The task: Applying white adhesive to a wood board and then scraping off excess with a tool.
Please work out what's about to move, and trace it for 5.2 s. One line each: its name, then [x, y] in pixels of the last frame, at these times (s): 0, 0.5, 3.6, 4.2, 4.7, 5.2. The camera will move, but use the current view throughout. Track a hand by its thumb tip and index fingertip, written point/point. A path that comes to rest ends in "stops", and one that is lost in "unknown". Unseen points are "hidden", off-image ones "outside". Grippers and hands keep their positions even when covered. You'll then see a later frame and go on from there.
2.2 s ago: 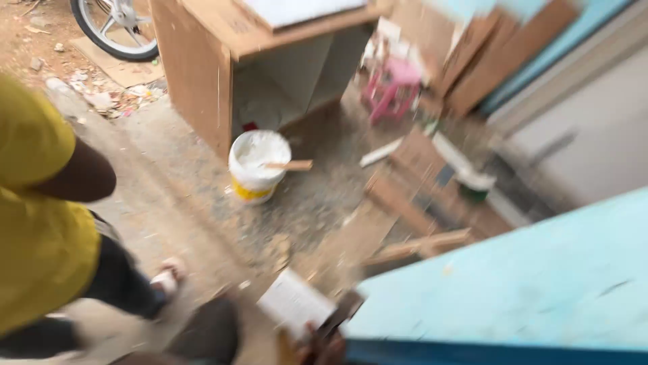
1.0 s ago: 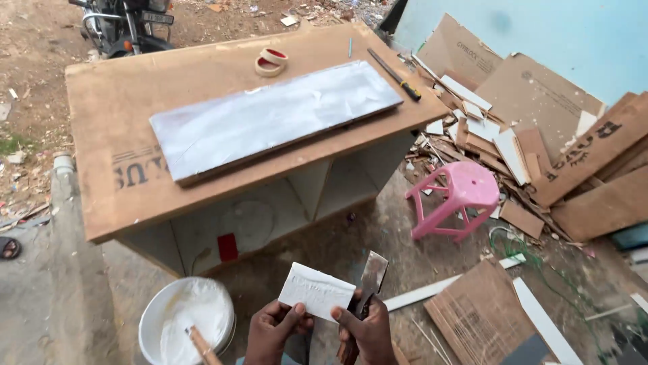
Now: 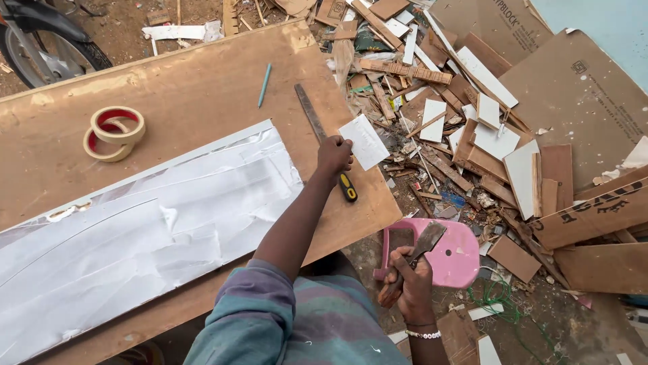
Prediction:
small white laminate spreader card: [363, 142] [368, 149] [366, 153] [414, 121] [548, 103] [474, 70]
wide-bladed metal chisel: [412, 261] [444, 196] hidden [331, 87] [333, 78] [336, 79]
left hand: [351, 140]/[351, 149] [363, 149]/[349, 145] unknown
right hand: [395, 256]/[398, 255] [431, 196]/[431, 193] [376, 161]/[376, 157] [415, 123]/[422, 124] [494, 75]/[508, 72] [485, 83]/[488, 84]

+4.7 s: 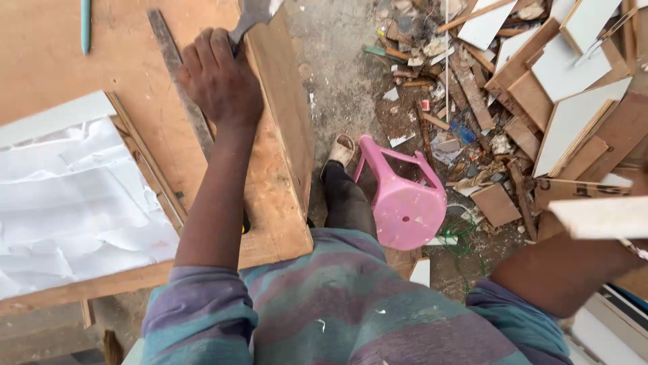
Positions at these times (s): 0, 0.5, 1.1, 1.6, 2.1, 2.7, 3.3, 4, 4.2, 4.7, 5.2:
small white laminate spreader card: [601, 218] [522, 87] [415, 194] [281, 169] [264, 141] [253, 146] stops
wide-bladed metal chisel: [238, 34] [242, 39] [240, 40] [157, 273] [128, 323] [178, 298] [79, 307] [118, 215] [124, 218] [127, 224] [122, 222]
left hand: [238, 44]/[223, 31] [244, 53]/[231, 42] [241, 53]/[225, 51] [177, 279]/[181, 278] [140, 330]/[150, 323] [210, 334]/[203, 305] [27, 342]/[45, 316] [53, 125]/[54, 133] [53, 127]/[55, 135] [51, 129]/[53, 136] [46, 125]/[44, 128]
right hand: [568, 86]/[599, 92] [532, 111]/[536, 119] [404, 234]/[433, 230] [310, 181]/[317, 167] [286, 155]/[298, 144] [173, 319]/[177, 306] [106, 348]/[89, 294] [133, 243]/[137, 210] [136, 242]/[135, 208] [137, 243]/[134, 212] [127, 237]/[125, 206]

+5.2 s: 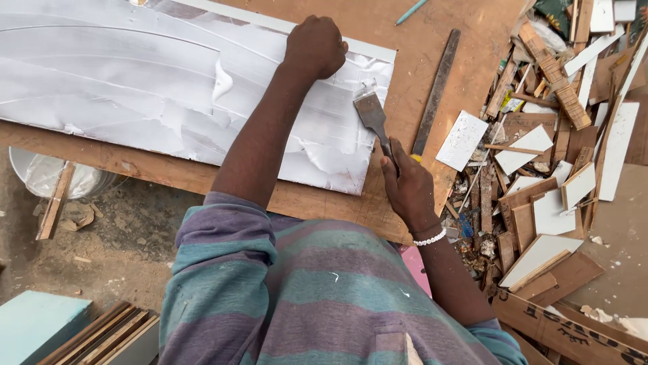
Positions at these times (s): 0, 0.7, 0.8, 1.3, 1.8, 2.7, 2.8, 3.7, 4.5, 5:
wide-bladed metal chisel: [383, 138] [375, 103] [383, 134] [382, 121] [377, 123] [364, 107] [370, 124] [363, 114] [367, 105] [375, 124]
right hand: [383, 150]/[392, 128] [378, 140]/[388, 120] [381, 141]/[390, 120] [381, 141]/[392, 120] [377, 152]/[379, 122] [366, 145]/[369, 110] [369, 141]/[372, 107] [364, 145]/[367, 111] [365, 138]/[370, 107] [372, 144]/[379, 116]

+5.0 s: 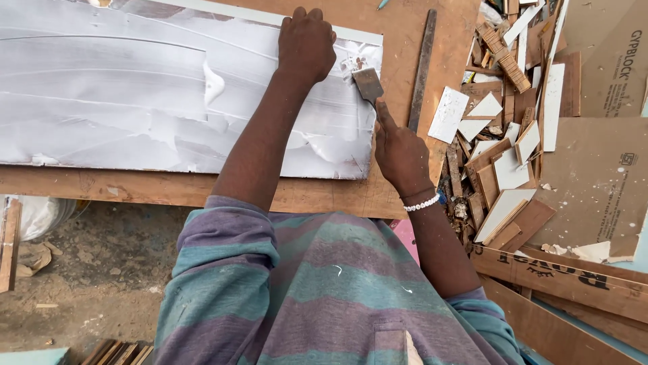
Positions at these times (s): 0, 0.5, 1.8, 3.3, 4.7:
wide-bladed metal chisel: [378, 107] [380, 117] [402, 156] [399, 134] [327, 161]
left hand: [332, 32]/[325, 39] [334, 34]/[327, 41] [352, 115]/[336, 82] [315, 67]/[299, 45] [276, 136]/[216, 94]
right hand: [377, 128]/[380, 99] [380, 128]/[385, 93] [397, 173]/[417, 144] [401, 150]/[401, 128] [335, 181]/[335, 161]

